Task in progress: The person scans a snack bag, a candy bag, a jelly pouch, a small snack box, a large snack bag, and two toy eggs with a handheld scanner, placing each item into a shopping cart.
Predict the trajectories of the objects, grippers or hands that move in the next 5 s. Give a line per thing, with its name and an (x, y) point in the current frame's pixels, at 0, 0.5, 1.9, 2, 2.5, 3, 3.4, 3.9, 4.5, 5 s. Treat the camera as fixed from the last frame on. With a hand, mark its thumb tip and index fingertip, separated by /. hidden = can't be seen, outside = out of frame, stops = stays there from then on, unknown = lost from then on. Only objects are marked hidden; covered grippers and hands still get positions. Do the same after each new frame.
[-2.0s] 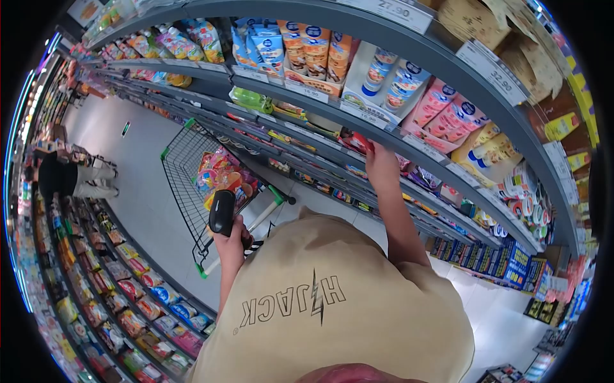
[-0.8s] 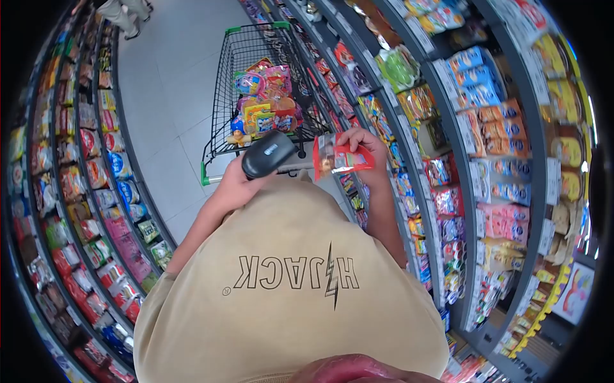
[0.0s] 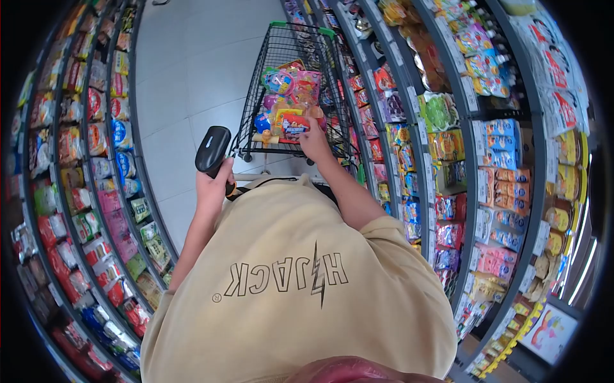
black handheld barcode scanner: (213, 150) (257, 130) (387, 177) (390, 178) (414, 227) (387, 210) (299, 180) (257, 159) (325, 151) (388, 200)
red candy bag: hidden hidden (427, 201) (424, 212) (399, 217) (391, 192) (319, 136) (293, 126) stops
left hand: (231, 160)/(227, 160) (270, 145)/(265, 143) (389, 190)/(385, 189) (390, 193)/(386, 193) (408, 239)/(414, 229) (385, 225)/(388, 211) (311, 198)/(306, 188) (275, 174)/(269, 170) (330, 170)/(329, 167) (386, 213)/(383, 213)
right hand: (305, 134)/(307, 117) (378, 194)/(387, 187) (450, 225)/(457, 221) (446, 234)/(450, 232) (441, 239)/(443, 240) (421, 206)/(429, 210) (337, 144)/(338, 138) (331, 147)/(338, 135) (395, 222)/(401, 219) (448, 248)/(456, 250)

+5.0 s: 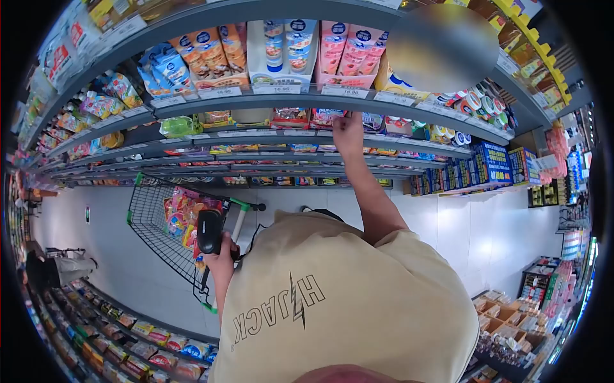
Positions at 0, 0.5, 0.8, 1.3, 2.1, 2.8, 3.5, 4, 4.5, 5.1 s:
black handheld barcode scanner: (209, 232) (247, 210) (261, 198) (323, 182) (240, 216) (179, 309) (173, 320) (172, 303) (187, 288) (188, 281)
pink-red candy bag: (328, 117) (332, 120) (338, 122) (378, 151) (302, 172) (190, 243) (192, 260) (192, 260) hidden hidden
left hand: (226, 233)/(226, 235) (267, 212)/(265, 215) (280, 204)/(277, 205) (330, 198)/(327, 184) (258, 219)/(256, 223) (184, 301)/(187, 303) (176, 312)/(179, 313) (178, 297)/(179, 298) (192, 285)/(195, 286) (197, 280)/(195, 281)
right hand: (337, 119)/(346, 106) (348, 109)/(349, 104) (356, 123)/(354, 122) (375, 124)/(377, 134) (300, 149)/(295, 152) (191, 236)/(190, 236) (218, 226)/(216, 224) (247, 231)/(231, 223) (245, 225)/(240, 221) (244, 218)/(233, 219)

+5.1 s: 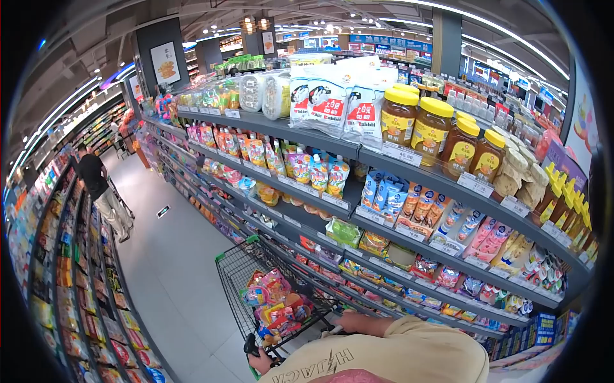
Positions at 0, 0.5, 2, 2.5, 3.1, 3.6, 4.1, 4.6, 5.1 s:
black handheld barcode scanner: (250, 344) (252, 343) (253, 343) (253, 343) (253, 343) (252, 343) (252, 346) (251, 348) (256, 356)
left hand: (260, 349)/(256, 348) (261, 349)/(257, 347) (263, 349)/(259, 348) (263, 349)/(261, 349) (262, 349)/(259, 348) (262, 349)/(259, 349) (261, 351)/(259, 353) (260, 351)/(255, 353) (267, 355)/(262, 362)
right hand: (345, 329)/(333, 325) (346, 327)/(341, 325) (344, 326)/(340, 328) (344, 326)/(335, 327) (345, 327)/(337, 329) (345, 329)/(338, 331) (346, 331)/(338, 332) (355, 337)/(350, 325) (452, 307)/(460, 299)

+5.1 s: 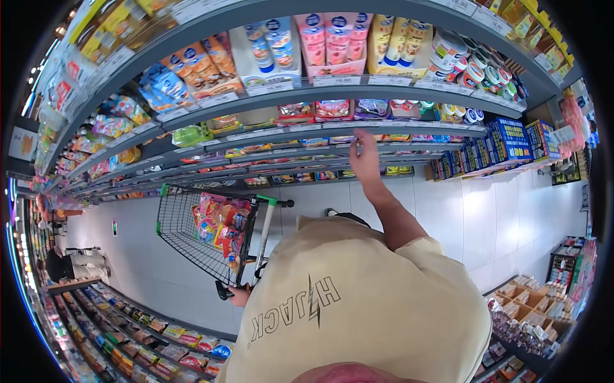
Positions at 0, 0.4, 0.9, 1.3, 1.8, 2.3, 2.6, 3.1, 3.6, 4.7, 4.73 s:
black handheld barcode scanner: (223, 290) (232, 291) (248, 292) (261, 291) (271, 298) (298, 306) (290, 318) (285, 303) (292, 284) (274, 278) (273, 280)
shopping cart with green corners: (213, 228) (220, 229) (232, 225) (241, 227) (246, 230) stops
purple candy bag: (371, 109) (371, 109) (372, 105) (366, 119) (307, 217) (284, 290) (275, 277) (282, 259) (275, 251) (373, 109) (372, 109)
left hand: (227, 284)/(232, 290) (237, 284)/(241, 289) (256, 286)/(259, 288) (269, 286)/(271, 287) (285, 297)/(280, 295) (310, 316)/(297, 309) (304, 323)/(291, 319) (299, 307)/(288, 305) (305, 293)/(297, 291) (282, 278)/(278, 282) (282, 279)/(279, 282)
right hand: (354, 144)/(357, 130) (377, 102)/(381, 94) (383, 93)/(388, 84) (387, 108)/(387, 103) (319, 202)/(318, 194) (287, 277)/(285, 274) (277, 266)/(275, 264) (286, 249)/(280, 248) (284, 245)/(280, 245) (393, 97)/(393, 92) (391, 97)/(391, 94)

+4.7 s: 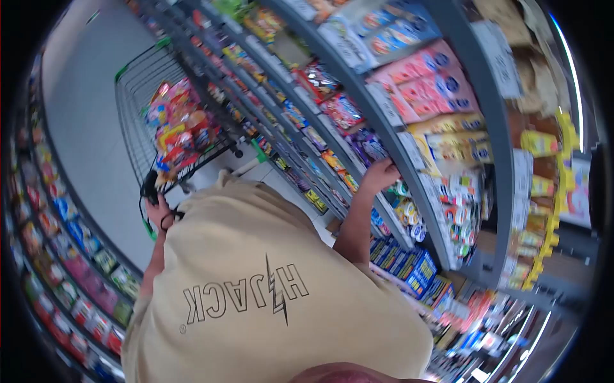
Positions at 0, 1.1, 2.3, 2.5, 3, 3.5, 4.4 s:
black handheld barcode scanner: (150, 185) (140, 193) (142, 197) (142, 199) (145, 197) stops
shopping cart with green corners: (173, 119) (166, 127) (165, 132) (165, 132) (171, 126) (173, 123) (169, 130)
pink-red candy bag: (164, 160) (164, 160) (178, 171) (183, 172) (227, 109) (335, 102) (353, 110)
left hand: (157, 191)/(153, 192) (155, 199)/(146, 200) (158, 205)/(146, 205) (159, 205)/(147, 205) (160, 205)/(150, 203) stops
right hand: (389, 157)/(391, 156) (201, 167)/(194, 154) (204, 176)/(188, 168) (206, 178)/(192, 169) (246, 110)/(250, 96) (353, 112)/(356, 102) (289, 111)/(293, 99)

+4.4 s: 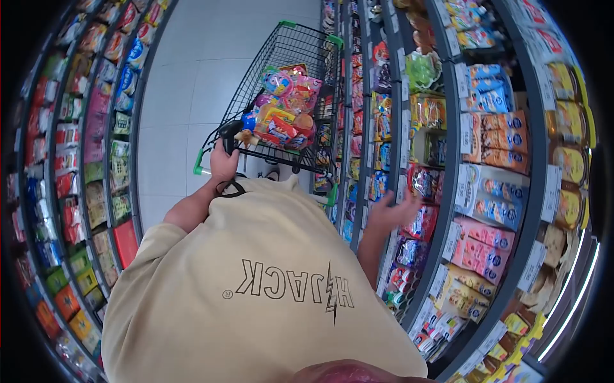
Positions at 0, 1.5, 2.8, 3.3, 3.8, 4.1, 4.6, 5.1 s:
shopping cart with green corners: (282, 103) (298, 99) (288, 99) (291, 91) (288, 90) (290, 92) (291, 96) (298, 96)
red candy bag: hidden (276, 126) (276, 126) (276, 126) (276, 125) (275, 126) (300, 119) (423, 178)
red candy bag: (279, 129) (417, 186) (421, 183) (424, 181) (424, 181) (424, 181) (424, 181) hidden
right hand: (397, 193)/(407, 189) (437, 205)/(436, 203) (427, 189)/(434, 192) (289, 128)/(306, 113) (284, 133)/(301, 125) (281, 131)/(290, 124) (311, 129)/(314, 128) (427, 193)/(426, 193)

